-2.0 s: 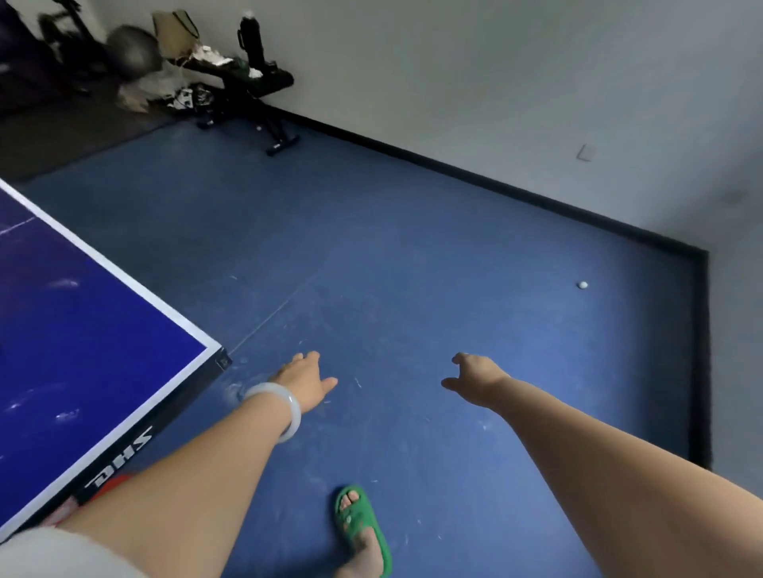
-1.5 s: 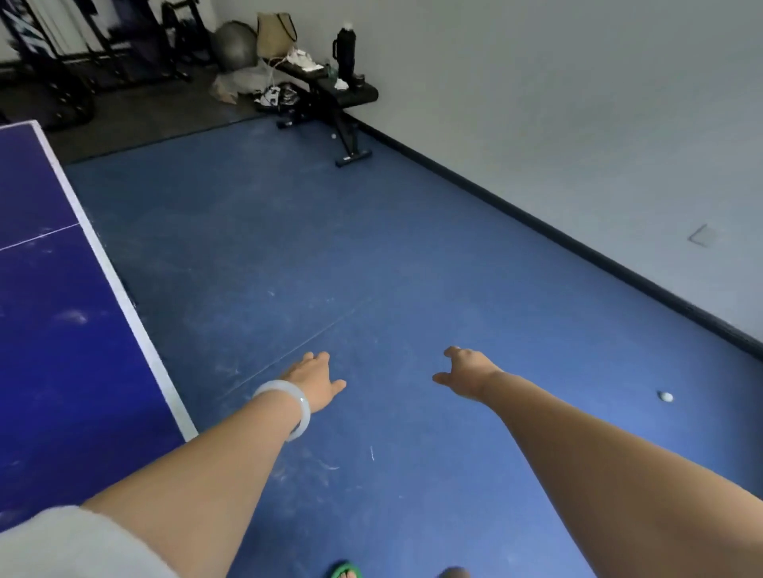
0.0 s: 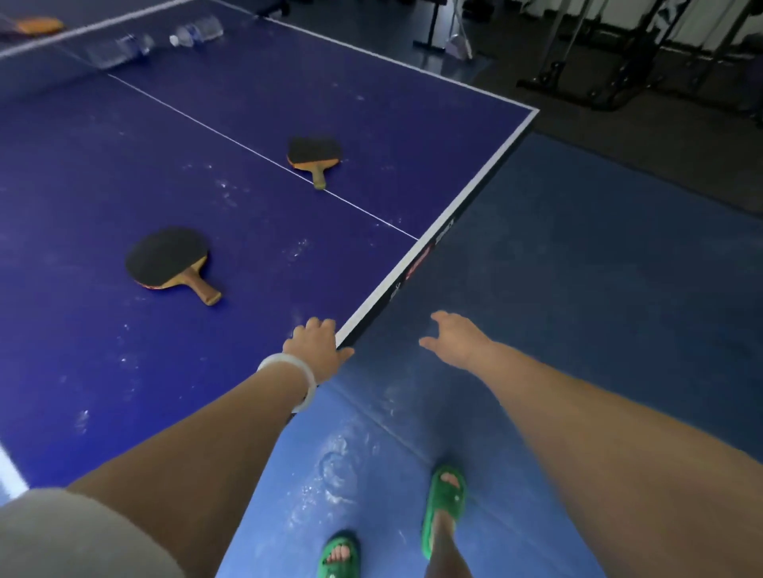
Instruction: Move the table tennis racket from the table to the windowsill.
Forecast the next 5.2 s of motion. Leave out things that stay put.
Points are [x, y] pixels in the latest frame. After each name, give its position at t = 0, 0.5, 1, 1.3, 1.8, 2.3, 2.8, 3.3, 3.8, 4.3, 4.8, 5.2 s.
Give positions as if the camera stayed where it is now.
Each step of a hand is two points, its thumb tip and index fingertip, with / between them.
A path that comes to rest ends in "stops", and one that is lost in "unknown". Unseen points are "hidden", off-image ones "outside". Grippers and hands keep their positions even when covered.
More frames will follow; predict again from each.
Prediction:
black paddle with pale handle: [314, 155] [314, 155] [314, 155] [314, 155] [311, 154] [289, 176] [241, 220] [231, 230] [226, 234] [190, 282] outside outside
black paddle with reddish-brown handle: [170, 260] [170, 260] [170, 260] [170, 260] [170, 260] [170, 260] [170, 260] [169, 260] [167, 266] [180, 347] outside outside
left hand: [352, 346]/[329, 326] [323, 294]/[294, 288] [311, 244]/[274, 235] [309, 227]/[262, 225] [314, 226]/[259, 221] [314, 227]/[260, 222] [235, 265]/[188, 271] [211, 275]/[185, 294] [208, 294]/[197, 295] [236, 355]/[232, 366] outside outside
right hand: [421, 338]/[436, 310] [365, 262]/[366, 242] [341, 211]/[350, 195] [316, 190]/[329, 180] [313, 179]/[328, 173] [308, 201]/[311, 201] [264, 241]/[281, 241] [255, 252]/[270, 249] [255, 256]/[268, 252] [241, 294]/[251, 286] [101, 539]/[113, 523] outside

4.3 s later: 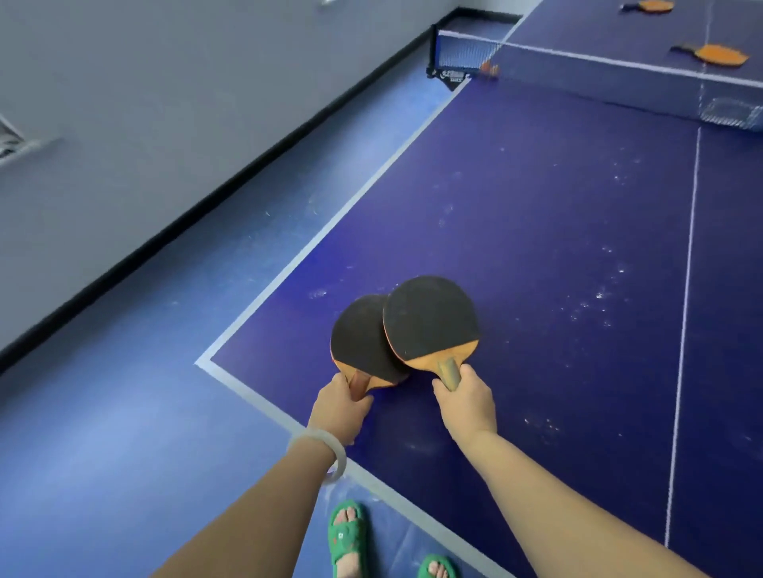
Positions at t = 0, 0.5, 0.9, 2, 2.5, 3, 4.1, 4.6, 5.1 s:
black paddle with pale handle: [432, 325] [181, 310] [108, 263] [208, 74] [278, 38] [328, 1] outside outside outside
black paddle with reddish-brown handle: [366, 343] [119, 347] [14, 297] [167, 69] [246, 35] [301, 6] outside outside outside
left hand: [366, 397]/[354, 397] [145, 393]/[140, 395] [35, 332]/[30, 333] [167, 94]/[159, 90] [242, 57]/[237, 53] [298, 25]/[293, 20] outside outside outside
right hand: [436, 378]/[449, 386] [216, 355]/[225, 358] [138, 300]/[142, 304] [214, 102]/[215, 105] [280, 64]/[280, 66] [330, 24]/[333, 27] outside outside outside

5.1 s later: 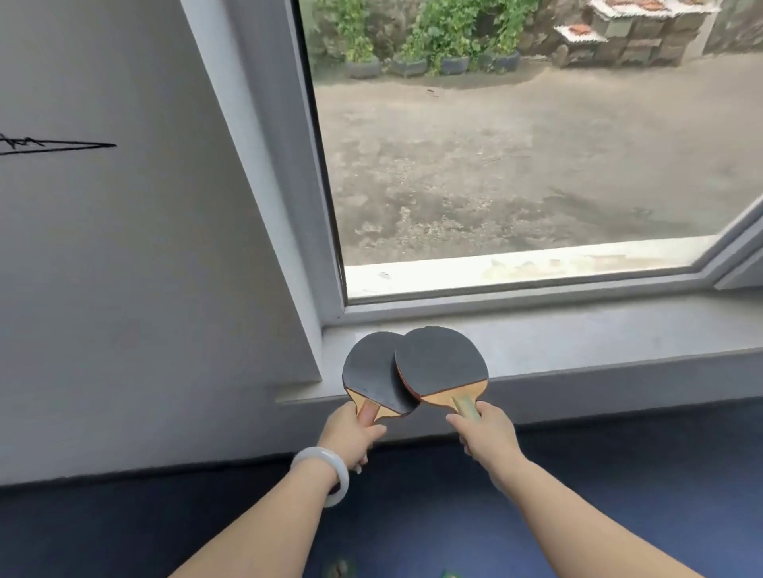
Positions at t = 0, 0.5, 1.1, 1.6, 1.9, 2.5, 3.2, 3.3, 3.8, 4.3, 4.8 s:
black paddle with pale handle: [442, 367] [407, 336] [386, 344] [383, 346] [384, 347] [384, 347] [390, 350] [390, 350] [390, 350] hidden hidden
black paddle with reddish-brown handle: [376, 375] [361, 345] [353, 360] [355, 368] [356, 369] [356, 370] [358, 364] [358, 364] hidden hidden hidden
left hand: [379, 426]/[367, 425] [381, 386]/[367, 391] [378, 396]/[360, 390] [372, 403]/[360, 390] [373, 404]/[360, 390] [372, 404]/[360, 390] [399, 396]/[391, 390] [416, 388]/[408, 381] [588, 440]/[579, 423] outside outside
right hand: [455, 419]/[463, 428] [421, 375]/[431, 381] [394, 389]/[406, 390] [392, 394]/[399, 393] [393, 394]/[400, 395] [394, 394]/[402, 395] [444, 389]/[451, 397] [466, 387]/[471, 395] [678, 501]/[686, 513] outside unknown

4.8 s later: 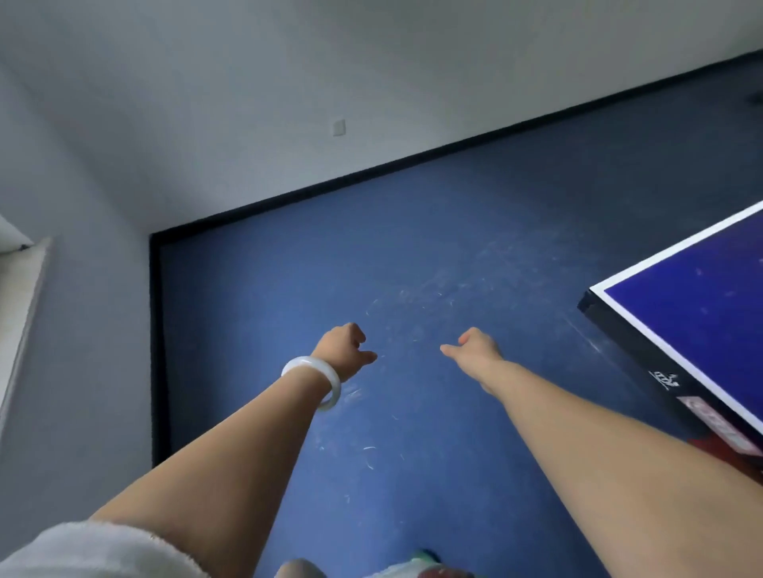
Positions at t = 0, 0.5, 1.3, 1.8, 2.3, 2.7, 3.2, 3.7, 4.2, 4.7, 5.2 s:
left hand: [372, 353]/[360, 340] [412, 260]/[406, 252] [531, 203]/[532, 197] [603, 212]/[610, 210] [705, 282]/[720, 280] outside outside outside outside outside outside
right hand: [446, 344]/[463, 340] [482, 280]/[499, 284] [592, 238]/[609, 251] [651, 262]/[671, 282] [726, 330]/[756, 356] outside outside outside outside outside outside

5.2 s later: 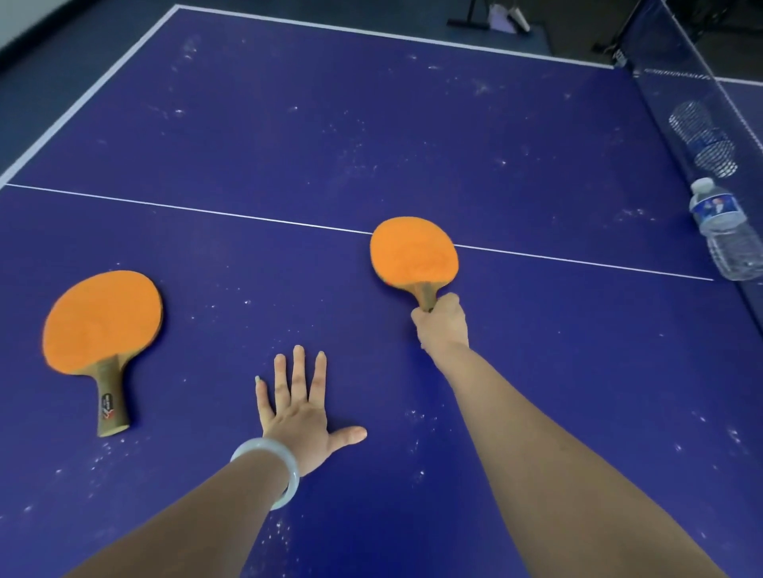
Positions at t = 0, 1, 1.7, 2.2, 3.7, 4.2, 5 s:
orange paddle: [414, 256] [293, 368] [261, 351] [257, 356] hidden hidden hidden
orange paddle: [103, 325] [103, 325] [107, 321] [137, 367] outside hidden hidden
left hand: [367, 424]/[318, 353] [227, 440]/[186, 393] [143, 377]/[94, 389] [137, 446]/[108, 458] outside unknown
right hand: [419, 312]/[434, 311] [284, 452]/[297, 461] [244, 425]/[267, 435] [236, 434]/[260, 440] outside unknown

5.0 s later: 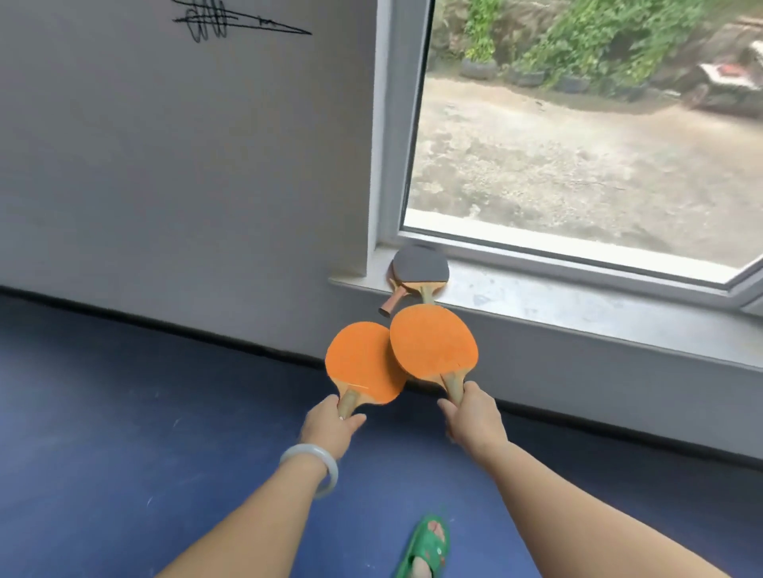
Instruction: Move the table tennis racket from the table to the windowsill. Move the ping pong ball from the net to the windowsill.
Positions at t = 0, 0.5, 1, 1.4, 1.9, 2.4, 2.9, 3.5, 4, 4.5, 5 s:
orange paddle: [434, 344] [472, 279] [449, 263] [437, 263] [427, 266] [421, 268] [421, 269] [420, 269] [421, 262] stops
orange paddle: [364, 362] [429, 276] [416, 249] [409, 253] [398, 258] [398, 274] [397, 275] [397, 277] [399, 272] [396, 279] hidden
left hand: [356, 415]/[338, 423] [419, 320]/[409, 325] [415, 285]/[407, 287] [415, 286]/[403, 289] [401, 288]/[398, 283] [400, 290]/[397, 282] [396, 291]/[396, 282] [396, 292]/[396, 283] [395, 282]/[393, 275] [362, 286]/[352, 273] [199, 367]/[177, 352]
right hand: [441, 402]/[455, 407] [486, 315]/[495, 318] [459, 288]/[469, 292] [443, 286]/[451, 289] [434, 288]/[444, 291] [417, 293]/[432, 296] [420, 292]/[431, 293] [420, 292]/[431, 293] [430, 282]/[439, 281] [398, 277]/[406, 274] [265, 309]/[268, 293]

